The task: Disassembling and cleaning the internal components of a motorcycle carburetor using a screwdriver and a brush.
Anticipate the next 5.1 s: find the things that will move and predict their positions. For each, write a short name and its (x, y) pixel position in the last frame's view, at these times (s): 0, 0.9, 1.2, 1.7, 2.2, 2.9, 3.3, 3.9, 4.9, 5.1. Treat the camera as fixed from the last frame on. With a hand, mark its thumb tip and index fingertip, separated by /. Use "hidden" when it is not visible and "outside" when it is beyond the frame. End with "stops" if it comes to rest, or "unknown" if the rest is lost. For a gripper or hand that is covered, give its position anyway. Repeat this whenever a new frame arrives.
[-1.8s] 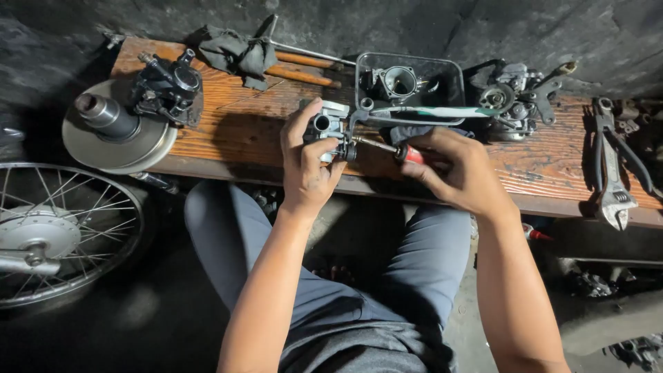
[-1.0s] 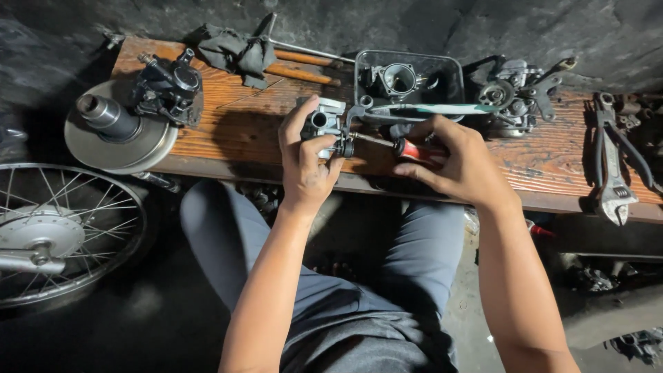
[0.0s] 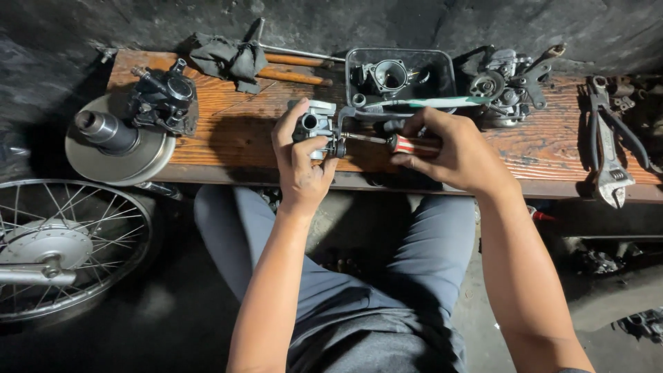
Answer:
left hand: (345, 137)/(326, 141) (344, 138)/(323, 140) (341, 137)/(323, 140) (341, 135)/(320, 140) (342, 135)/(322, 138) (337, 134)/(322, 140) stops
right hand: (400, 163)/(404, 134) (391, 174)/(394, 133) (391, 175)/(393, 131) (395, 149)/(398, 135) (394, 158)/(396, 132) (396, 150)/(397, 138) (395, 166)/(398, 139) (397, 139)/(403, 148) (394, 156)/(397, 143) (392, 173)/(394, 133)

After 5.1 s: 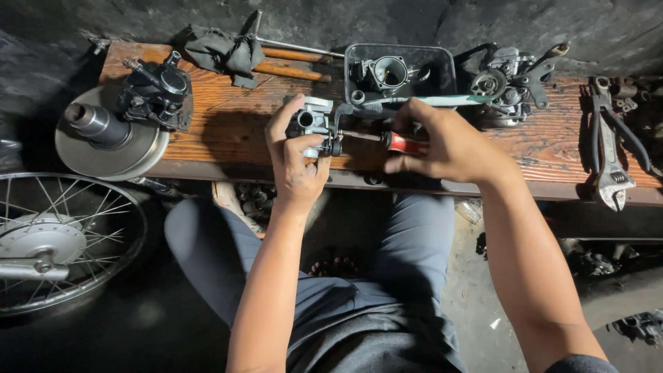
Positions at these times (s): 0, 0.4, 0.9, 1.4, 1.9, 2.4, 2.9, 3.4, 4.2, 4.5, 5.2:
silver carburetor body: (313, 127) (316, 128) (316, 127) (311, 125) (312, 125) (315, 127) (314, 126) (315, 128) (311, 124) (254, 108) (255, 115)
orange carburetor float: hidden hidden hidden hidden hidden hidden hidden hidden hidden (292, 139) (255, 119)
left hand: (335, 130)/(321, 140) (335, 130)/(323, 142) (333, 129)/(324, 140) (332, 128)/(320, 139) (329, 128)/(319, 138) (330, 129)/(322, 141) (332, 129)/(322, 141) (333, 132)/(321, 141) (329, 128)/(318, 138) (273, 111)/(244, 112) (227, 88)/(244, 97)
right hand: (391, 169)/(393, 129) (394, 157)/(393, 135) (400, 148)/(396, 147) (387, 155)/(388, 130) (389, 155)/(385, 136) (392, 155)/(389, 131) (390, 151)/(391, 133) (389, 152)/(391, 132) (393, 149)/(390, 140) (389, 160)/(392, 136) (396, 145)/(395, 133)

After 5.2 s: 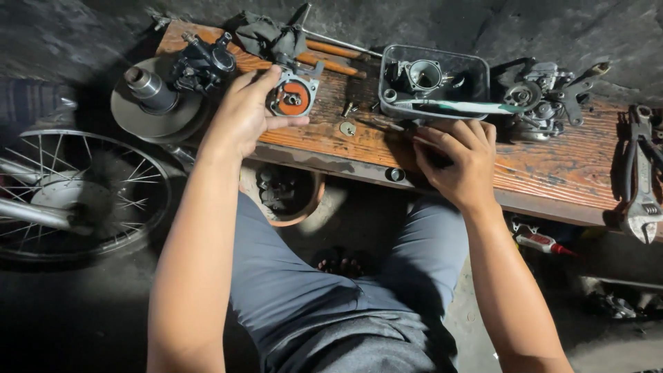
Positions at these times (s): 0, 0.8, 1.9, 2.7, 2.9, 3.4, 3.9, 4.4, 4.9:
silver carburetor body: (293, 95) (287, 75) (285, 92) (285, 92) hidden hidden hidden hidden hidden
red-handled screwdriver: (412, 132) (409, 135) (409, 165) (421, 131) (422, 128) (403, 204) stops
orange carburetor float: (292, 98) (285, 68) (287, 87) (287, 87) hidden hidden hidden hidden hidden
left hand: (273, 66)/(285, 78) (259, 63)/(266, 102) (324, 137)/(328, 120) (346, 135)/(349, 134) (350, 132)/(349, 133) (347, 211)/(342, 226) (336, 239)/(334, 240) (340, 259)/(332, 244) (337, 262)/(334, 250)
right hand: (419, 143)/(420, 130) (419, 150)/(418, 131) (416, 168)/(415, 153) (430, 155)/(432, 143) (435, 146)/(436, 138) (378, 219)/(377, 217) (348, 247)/(346, 244) (349, 262)/(345, 257) (351, 266)/(349, 263)

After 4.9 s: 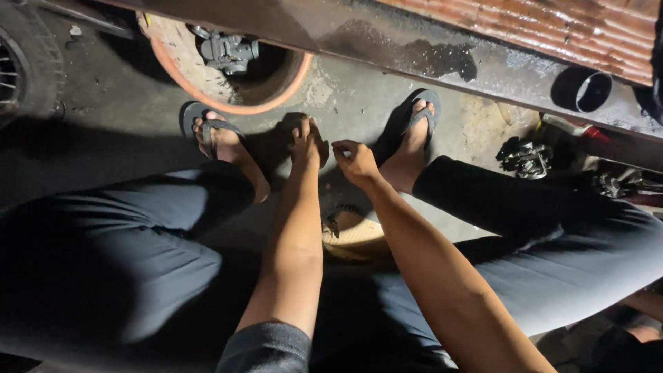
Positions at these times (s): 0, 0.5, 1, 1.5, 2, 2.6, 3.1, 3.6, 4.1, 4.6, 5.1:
left hand: (319, 144)/(315, 127) (315, 147)/(320, 137) (299, 131)/(300, 132) (310, 126)/(304, 130) (302, 109)/(302, 107) (353, 106)/(347, 101) (368, 106)/(364, 100) (372, 120)/(373, 111) (336, 116)/(318, 107) unknown
right hand: (336, 152)/(333, 147) (331, 150)/(328, 142) (330, 148)/(330, 145) (333, 151)/(333, 149) (366, 116)/(363, 112) (357, 140)/(356, 140) (371, 130)/(375, 129) (379, 129)/(378, 129) (348, 107)/(345, 107) unknown

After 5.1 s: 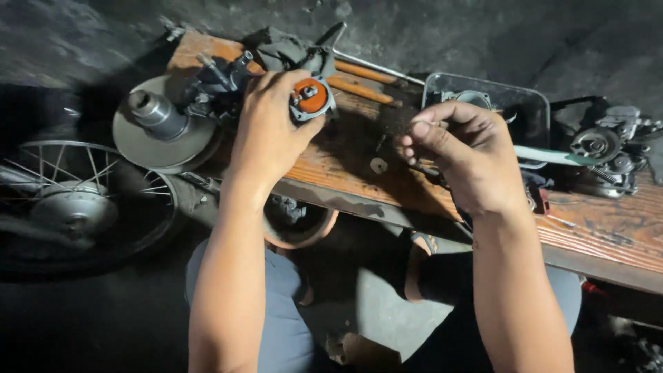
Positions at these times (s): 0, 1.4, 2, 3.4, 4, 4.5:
silver carburetor body: (310, 100) (410, 166) (412, 174) (401, 169) stops
orange carburetor float: (310, 95) (382, 180) (394, 191) (377, 180) (380, 186) (378, 189)
tiny metal float pin: (410, 126) (423, 164) (417, 171) (412, 162) (401, 169) hidden
left hand: (316, 122)/(307, 76) (409, 191)/(402, 137) (408, 193)/(415, 148) (406, 197)/(401, 140) (393, 201)/(397, 148) (399, 195)/(402, 148)
right hand: (422, 129)/(419, 125) (433, 183)/(446, 146) (424, 186)/(450, 143) (426, 173)/(434, 155) (413, 182)/(431, 156) (416, 180)/(421, 149)

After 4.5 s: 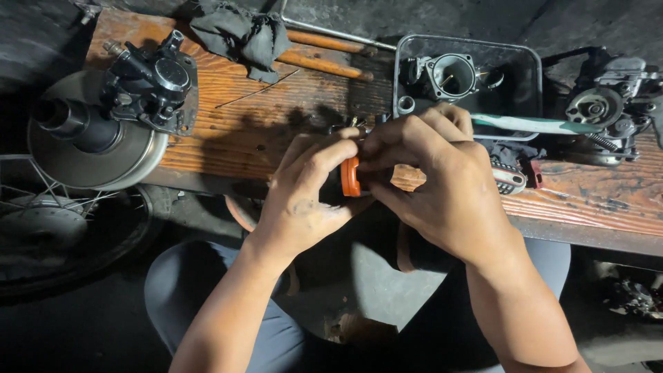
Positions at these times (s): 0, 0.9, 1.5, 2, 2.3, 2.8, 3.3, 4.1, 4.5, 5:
silver carburetor body: (360, 171) (362, 166) (354, 163) (346, 158) (342, 156) (347, 155) (356, 164) (367, 163) stops
orange carburetor float: (350, 176) (346, 164) (339, 156) (324, 143) (311, 139) (316, 138) (345, 126) (368, 123) stops
left hand: (363, 195)/(354, 147) (358, 197)/(344, 136) (354, 192)/(337, 126) (347, 184)/(327, 114) (350, 180)/(311, 113) (332, 185)/(309, 116) (344, 193)/(315, 104) (357, 194)/(335, 121) (359, 189)/(342, 139) (358, 190)/(341, 130)
right hand: (374, 183)/(374, 148) (376, 191)/(366, 145) (365, 185)/(363, 159) (364, 168)/(343, 147) (364, 161)/(339, 143) (360, 188)/(342, 141) (355, 197)/(362, 144) (366, 194)/(366, 138) (367, 193)/(364, 133) (370, 186)/(363, 133)

